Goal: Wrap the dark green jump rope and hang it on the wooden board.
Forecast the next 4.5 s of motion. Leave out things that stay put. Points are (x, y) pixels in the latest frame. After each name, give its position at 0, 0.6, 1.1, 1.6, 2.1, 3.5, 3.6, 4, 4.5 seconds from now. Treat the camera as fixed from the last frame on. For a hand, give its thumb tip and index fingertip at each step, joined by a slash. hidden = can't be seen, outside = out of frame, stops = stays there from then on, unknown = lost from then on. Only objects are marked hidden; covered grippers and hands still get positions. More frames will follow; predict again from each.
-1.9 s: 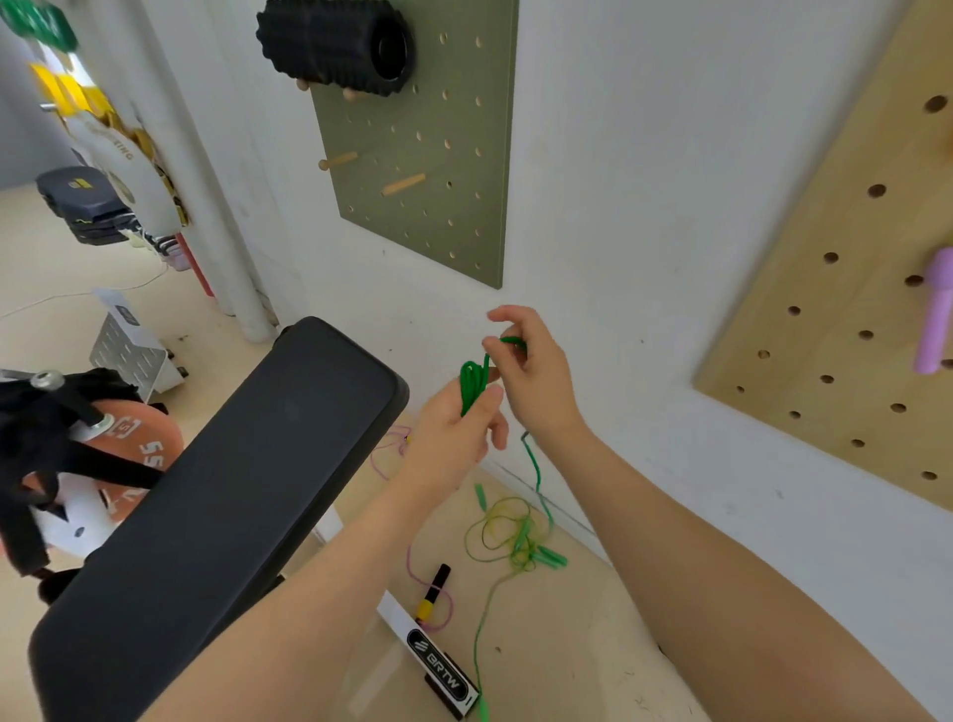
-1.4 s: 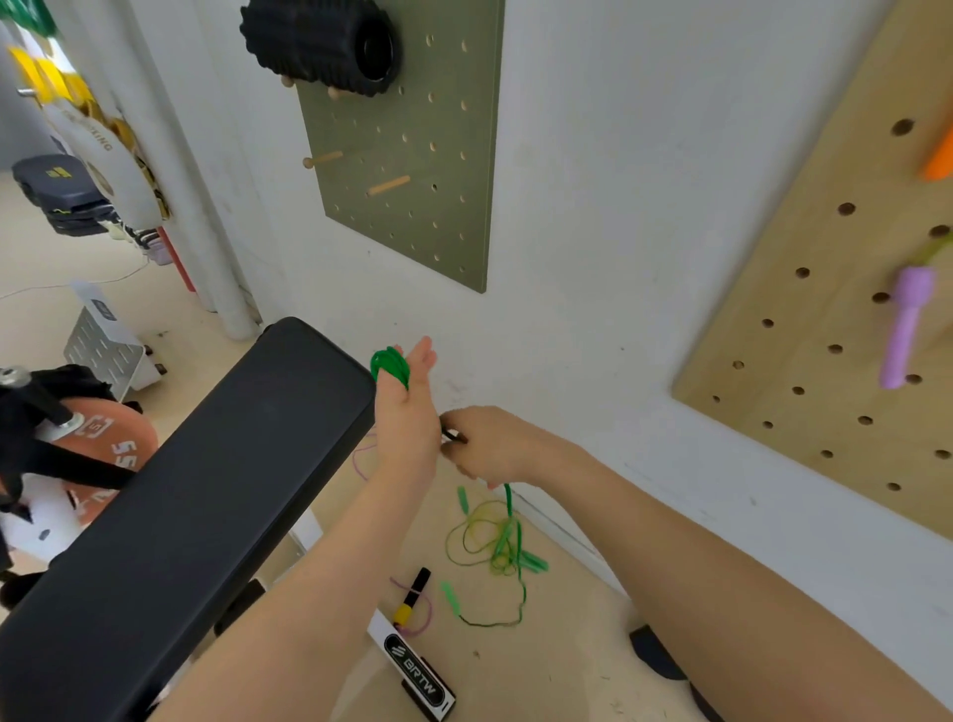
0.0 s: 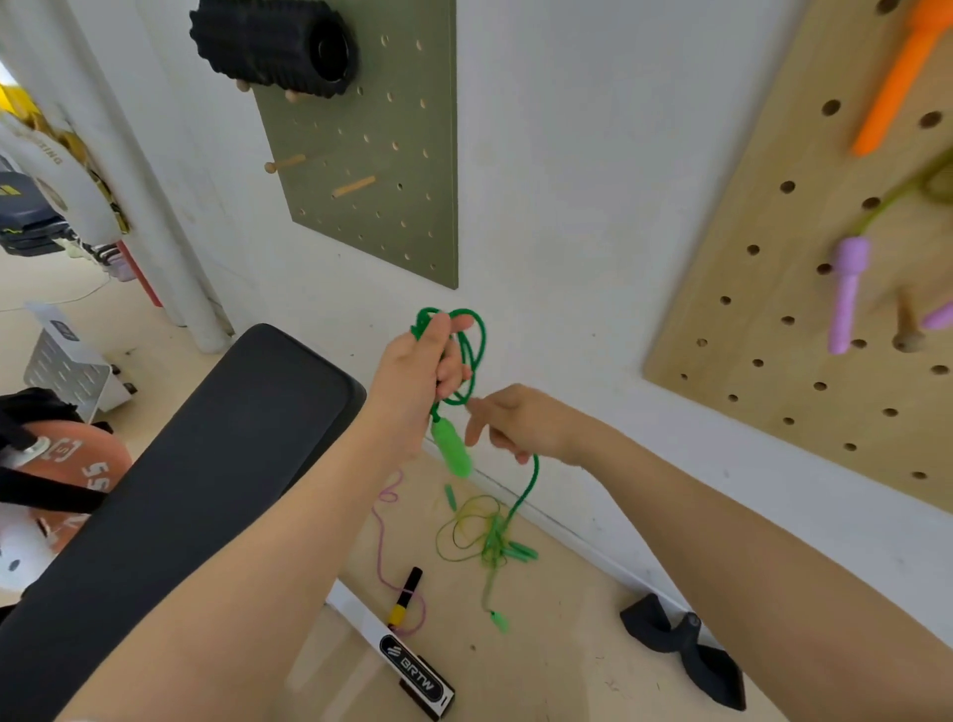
dark green jump rope with bright green handles: (451, 365) (512, 392) (503, 444) (458, 388) (491, 370) (536, 339) (541, 339) (600, 296) (782, 53)
left hand: (444, 317)/(471, 346) (488, 328)/(532, 371) (477, 364)/(515, 448) (472, 367)/(471, 402) (459, 315)/(490, 349) (519, 270)/(516, 318) (531, 267)/(526, 316) (626, 232)/(610, 285) (762, 9)/(775, 26)
right hand: (468, 405)/(469, 444) (527, 391)/(530, 417) (507, 368)/(521, 380) (476, 428)/(485, 439) (508, 401)/(498, 420) (522, 343)/(521, 331) (538, 336)/(561, 263) (606, 272)/(596, 264) outside

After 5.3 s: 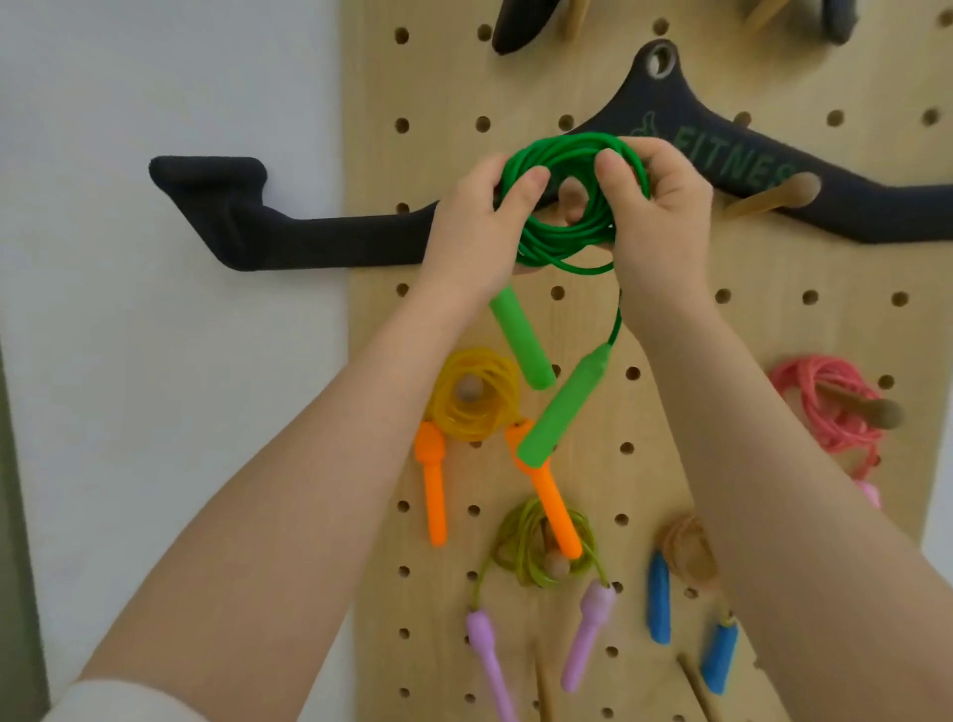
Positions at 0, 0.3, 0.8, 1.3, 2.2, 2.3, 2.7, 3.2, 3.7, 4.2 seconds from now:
dark green jump rope with bright green handles: (573, 208) (572, 212) (563, 215) (575, 221) (482, 202) (421, 209) (466, 250) (582, 184) (561, 226) (558, 228)
left hand: (539, 165)/(545, 169) (550, 171)/(547, 180) (555, 216)/(517, 210) (560, 217)/(540, 179) (474, 227)/(464, 220) (461, 198)/(466, 235) (477, 224)/(487, 235) (596, 142)/(607, 151) (543, 177)/(531, 167) (530, 207)/(505, 162)
right hand: (603, 155)/(589, 151) (603, 166)/(591, 167) (571, 224)/(589, 220) (581, 215)/(617, 198) (496, 218)/(511, 177) (428, 239)/(447, 196) (516, 235)/(492, 215) (615, 141)/(600, 117) (594, 185)/(600, 187) (580, 218)/(625, 158)

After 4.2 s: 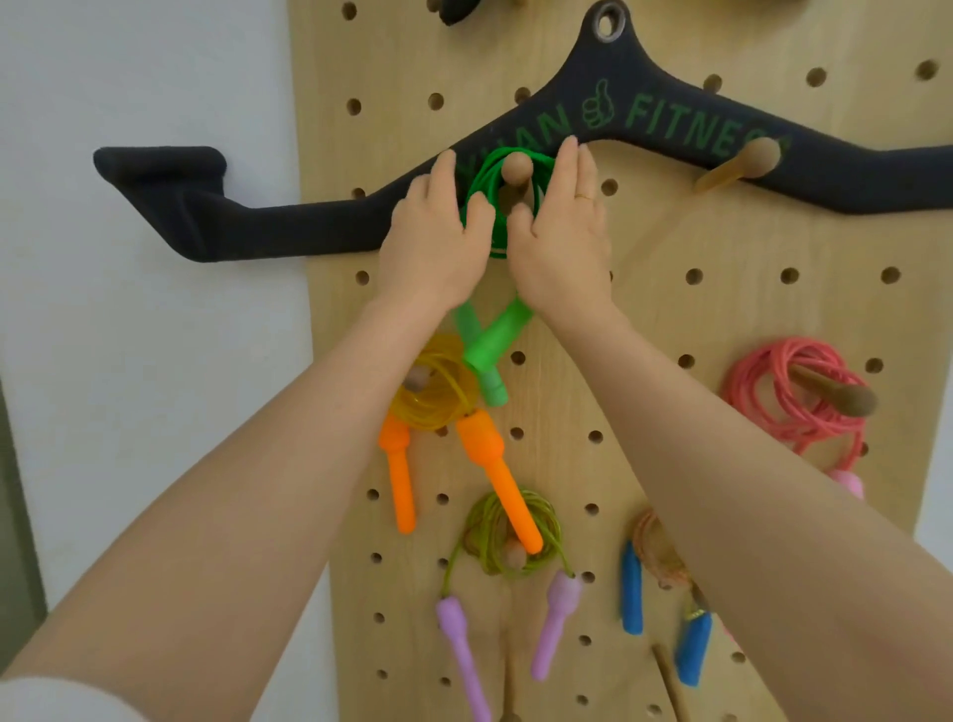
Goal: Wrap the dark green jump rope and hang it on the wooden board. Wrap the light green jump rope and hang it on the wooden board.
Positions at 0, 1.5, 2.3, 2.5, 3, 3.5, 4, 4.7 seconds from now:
left hand: (472, 187)/(450, 141) outside outside outside outside outside outside unknown
right hand: (525, 197)/(575, 131) outside outside outside outside outside outside outside

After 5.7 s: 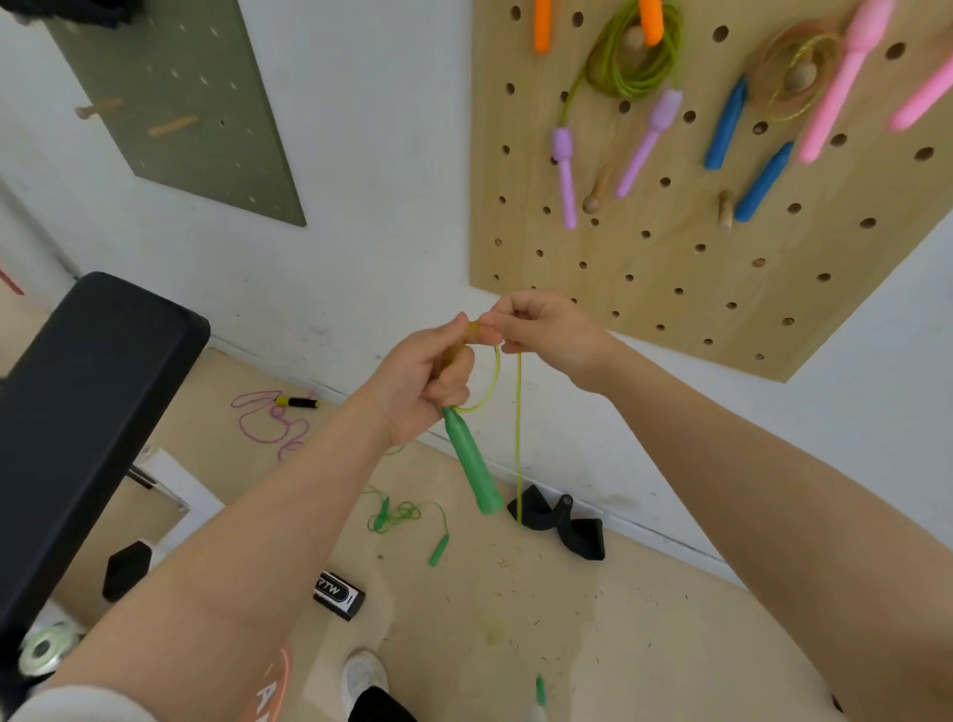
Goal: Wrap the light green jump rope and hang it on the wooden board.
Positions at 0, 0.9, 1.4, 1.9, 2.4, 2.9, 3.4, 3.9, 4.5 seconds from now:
light yellow-green jump rope with green handles: (476, 387) (194, 303) (134, 259) (220, 295) (251, 256) (263, 253) (281, 276) (294, 263) (249, 294)
left hand: (467, 319)/(494, 344) (160, 252)/(148, 224) (86, 199)/(131, 184) (229, 275)/(257, 280) (228, 196)/(247, 197) (280, 249)/(287, 229) (212, 264)/(213, 249) (220, 267)/(235, 281) (209, 236)/(204, 249)
right hand: (477, 321)/(487, 333) (213, 309)/(223, 318) (167, 239)/(178, 281) (237, 266)/(225, 273) (292, 309)/(284, 318) (302, 251)/(306, 267) (342, 269)/(337, 277) (377, 211)/(369, 215) (401, 316)/(421, 312)

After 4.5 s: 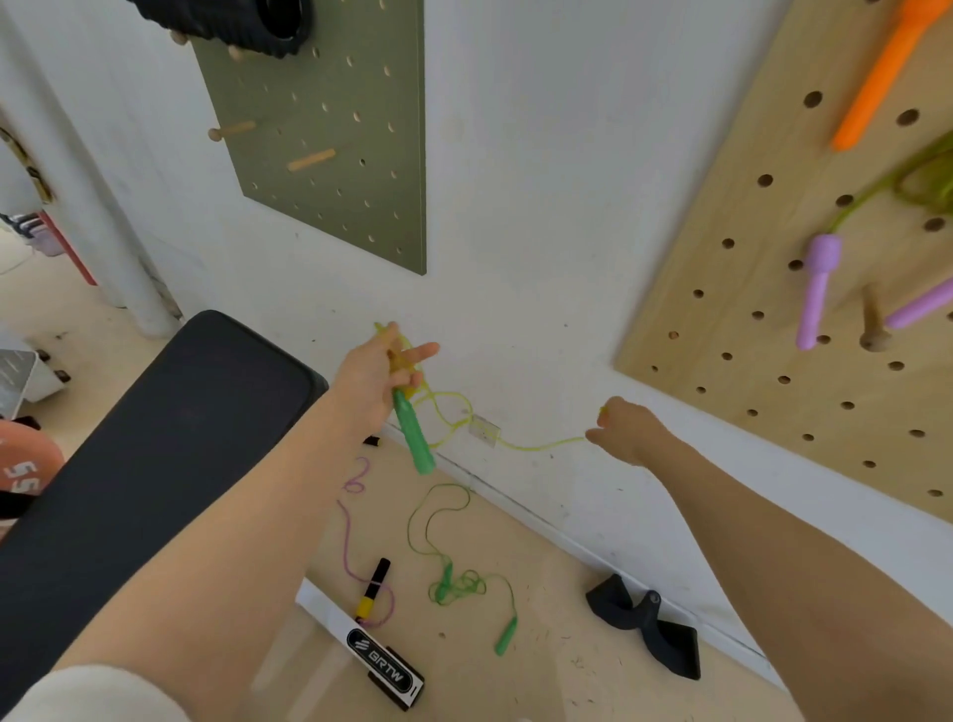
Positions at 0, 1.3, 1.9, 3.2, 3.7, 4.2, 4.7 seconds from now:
light yellow-green jump rope with green handles: (424, 395) (440, 362) (497, 379) (600, 423) (725, 442) (611, 424) (633, 376)
left hand: (397, 327)/(399, 350) (442, 382)/(480, 359) (492, 331)/(476, 362) (582, 371)/(584, 392) (755, 389)/(755, 434) (593, 383)/(584, 388) (624, 317)/(661, 354)
right hand: (588, 432)/(604, 425) (465, 336)/(470, 355) (518, 306)/(522, 331) (645, 447)/(642, 460) (712, 365)/(714, 404) (695, 458)/(694, 468) (622, 387)/(628, 438)

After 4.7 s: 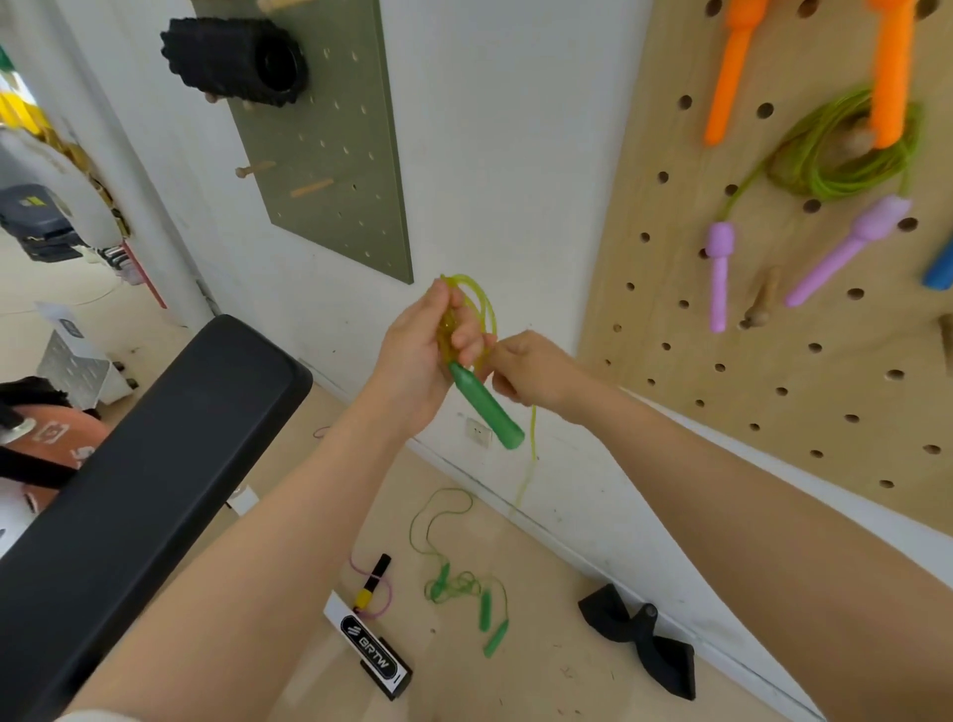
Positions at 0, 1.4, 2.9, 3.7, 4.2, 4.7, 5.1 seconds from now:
light yellow-green jump rope with green handles: (466, 330) (400, 314) (383, 334) (385, 329) (402, 328) (429, 291) (401, 262)
left hand: (443, 279)/(465, 306) (385, 266)/(391, 309) (391, 285)/(382, 312) (383, 291)/(391, 311) (412, 292)/(411, 313) (439, 272)/(441, 281) (413, 245)/(410, 258)
right hand: (476, 346)/(476, 388) (416, 260)/(424, 275) (383, 306)/(389, 316) (425, 258)/(429, 249) (427, 308)/(421, 299) (437, 239)/(429, 252) (396, 240)/(393, 248)

